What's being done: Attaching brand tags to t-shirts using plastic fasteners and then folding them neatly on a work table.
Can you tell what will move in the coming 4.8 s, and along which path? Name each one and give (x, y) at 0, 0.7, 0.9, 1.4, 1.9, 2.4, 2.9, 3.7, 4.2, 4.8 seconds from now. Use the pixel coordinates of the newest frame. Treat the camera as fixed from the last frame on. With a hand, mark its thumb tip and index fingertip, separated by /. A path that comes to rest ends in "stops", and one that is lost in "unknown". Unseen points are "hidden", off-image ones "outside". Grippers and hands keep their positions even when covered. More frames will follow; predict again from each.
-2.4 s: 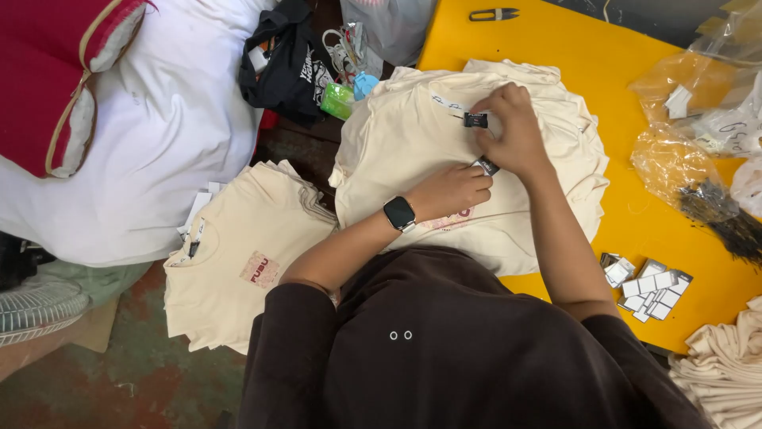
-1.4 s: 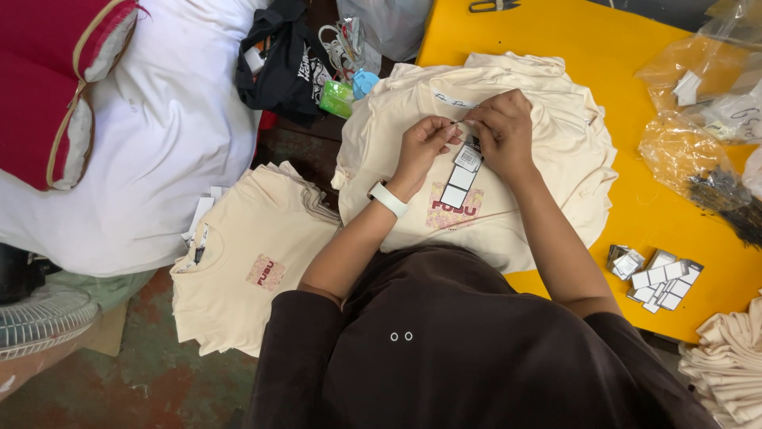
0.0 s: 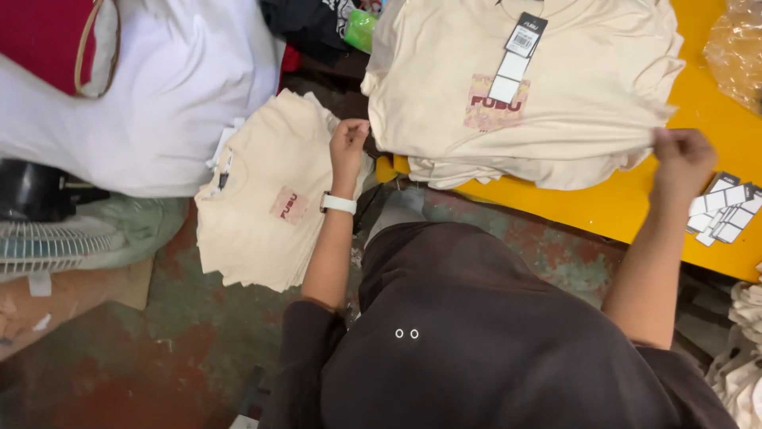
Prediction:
cream FUBU t-shirt: (512, 77) (508, 76) (492, 122) (402, 225) (423, 285) (335, 248) (345, 188) (348, 258) (264, 211) (289, 186)
left hand: (364, 123)/(366, 122) (292, 144)/(254, 122) (247, 190)/(209, 177) (222, 306)/(190, 321) (316, 326)/(317, 314) (232, 381)/(211, 381) outside (272, 388)/(260, 388) (169, 350)/(175, 345) (306, 287)/(306, 283)
right hand: (652, 131)/(657, 136) outside outside (584, 90)/(622, 50) (490, 197)/(476, 191) (466, 162)/(462, 124) (487, 120)/(476, 103) (450, 179)/(432, 178) (331, 77)/(312, 82) (394, 164)/(377, 148)

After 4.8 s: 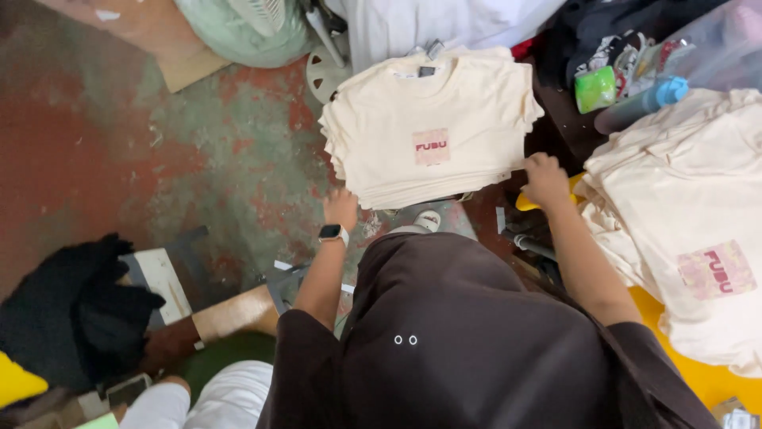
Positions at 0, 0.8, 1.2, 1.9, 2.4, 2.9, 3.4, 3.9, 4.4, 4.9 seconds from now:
black and white hang tags: hidden hidden (723, 404) outside outside outside outside outside outside outside
left hand: (352, 204)/(354, 202) (619, 304)/(628, 304) (670, 390)/(671, 386) (736, 418)/(728, 410) outside outside outside outside outside outside
right hand: (527, 189)/(526, 165) (657, 395)/(668, 404) (726, 404)/(745, 411) outside outside outside outside outside outside outside

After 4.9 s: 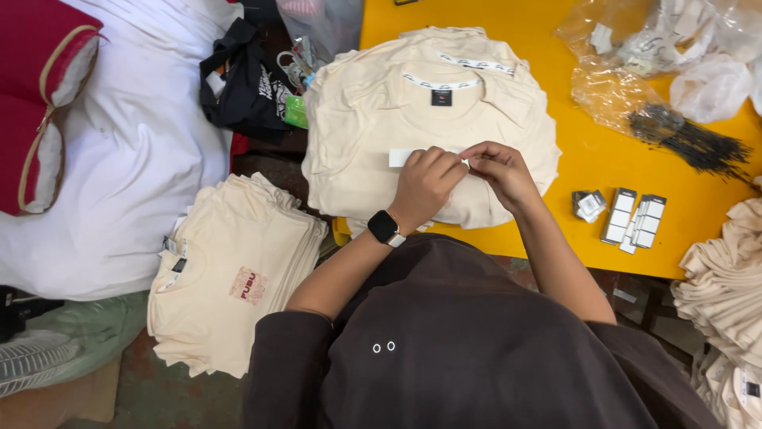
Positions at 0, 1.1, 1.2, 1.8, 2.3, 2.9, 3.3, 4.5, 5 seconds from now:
black and white hang tags: (411, 157) (436, 154) (436, 154) (436, 154) (450, 129) (429, 137) (424, 138) (436, 138) (436, 138)
thin black tag fastener: (464, 157) (464, 114) (462, 114) (459, 121) (457, 112) (436, 110) (431, 115) (459, 104) hidden
left hand: (463, 167)/(467, 168) (440, 95)/(440, 98) (440, 96)/(440, 99) (435, 117)/(443, 116) (450, 159)/(457, 161) (427, 110)/(426, 108) (421, 106)/(421, 105) (276, 143)/(273, 141) (321, 194)/(319, 197)
right hand: (468, 162)/(463, 153) (459, 102)/(464, 86) (457, 100)/(462, 85) (452, 114)/(456, 72) (447, 97)/(443, 73) (429, 84)/(426, 83) (423, 90)/(423, 96) (520, 204)/(525, 208) (515, 211)/(523, 218)

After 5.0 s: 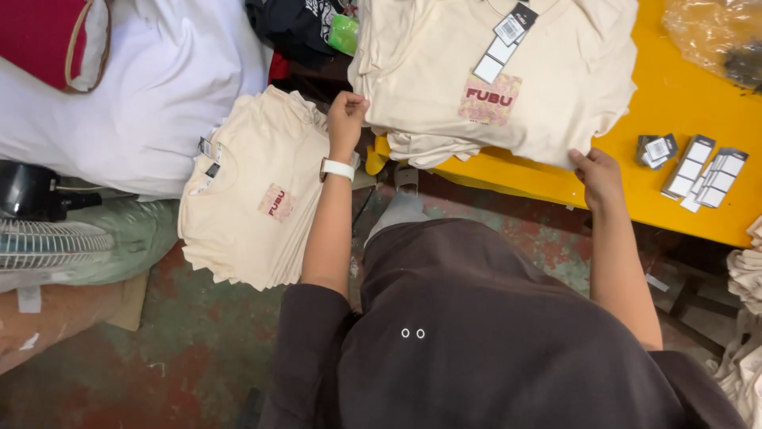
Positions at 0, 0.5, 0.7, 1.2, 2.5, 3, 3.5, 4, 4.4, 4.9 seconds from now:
cream FUBU t-shirt: (494, 69) (505, 60) (512, 77) (456, 184) (319, 153) (404, 279) (322, 269) (170, 183) (253, 190) (256, 183)
left hand: (365, 102)/(363, 105) (369, 71)/(362, 76) (361, 82)/(347, 83) (206, 191)/(162, 185) (159, 238)/(150, 245) (298, 320)/(299, 320) (222, 395)/(226, 389) (96, 356)/(102, 344) (256, 291)/(254, 285) (280, 257)/(271, 256)
right hand: (573, 150)/(580, 158) (648, 118)/(659, 129) (719, 61)/(723, 77) (730, 14)/(733, 12) (455, 16)/(445, 13) (467, 184)/(454, 185) (405, 140)/(399, 146) (262, 38)/(231, 47) (339, 133)/(327, 127) (373, 177)/(371, 166)

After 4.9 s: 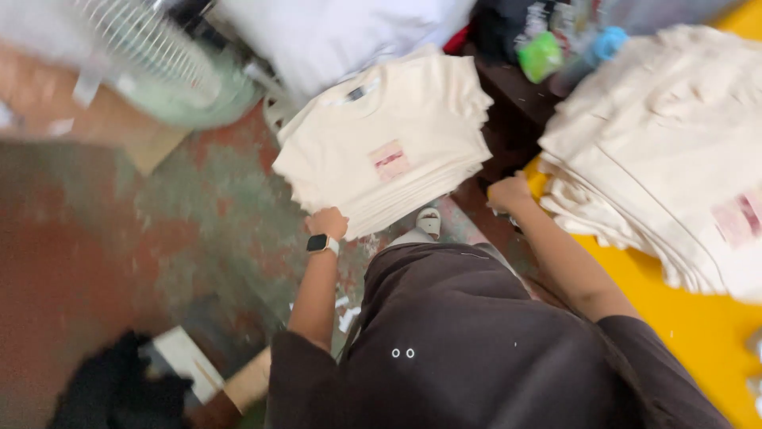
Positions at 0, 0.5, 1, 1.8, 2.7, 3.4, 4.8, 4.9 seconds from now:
black and white hang tags: hidden hidden (742, 335) outside outside outside outside outside
left hand: (350, 215)/(339, 208) (611, 159)/(626, 149) (746, 292)/(756, 293) outside/(759, 339) outside outside outside outside
right hand: (485, 203)/(486, 192) (642, 296)/(636, 293) (755, 339)/outside outside outside outside outside outside

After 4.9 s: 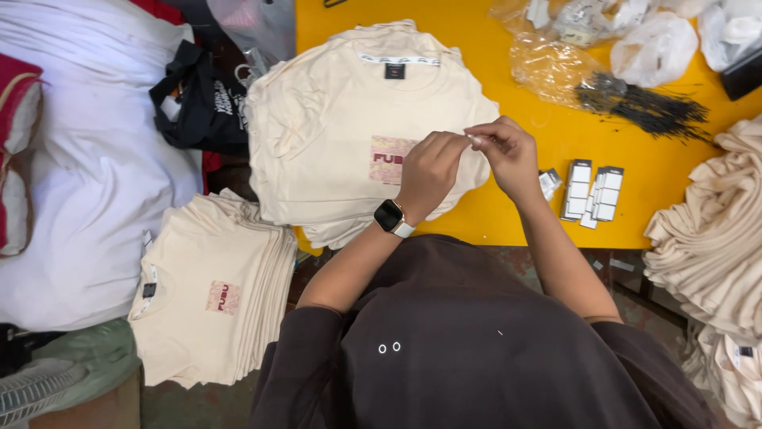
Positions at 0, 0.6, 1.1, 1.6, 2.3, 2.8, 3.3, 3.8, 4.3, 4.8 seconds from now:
cream FUBU t-shirt: (375, 133) (375, 133) (377, 134) (374, 132) (370, 130) (361, 122) stops
black and white hang tags: (469, 139) (395, 147) (395, 139) (395, 139) (418, 107) (411, 103) (397, 118) (393, 112) stops
thin black tag fastener: (470, 136) (423, 91) (417, 80) (412, 81) (417, 78) (402, 68) (387, 65) (375, 58) stops
left hand: (463, 145)/(471, 142) (400, 121)/(404, 106) (395, 74)/(395, 79) (392, 71)/(394, 77) (413, 138)/(427, 133) (425, 125)/(425, 131) (388, 81)/(389, 76) (369, 73)/(371, 66) (367, 70)/(369, 70) (367, 73)/(375, 78)
right hand: (474, 140)/(474, 129) (427, 61)/(430, 62) (414, 74)/(413, 58) (403, 76)/(418, 42) (411, 76)/(413, 68) (400, 64)/(400, 52) (382, 62)/(377, 53) (376, 50)/(375, 51) (374, 50)/(375, 55) (370, 51)/(371, 56)

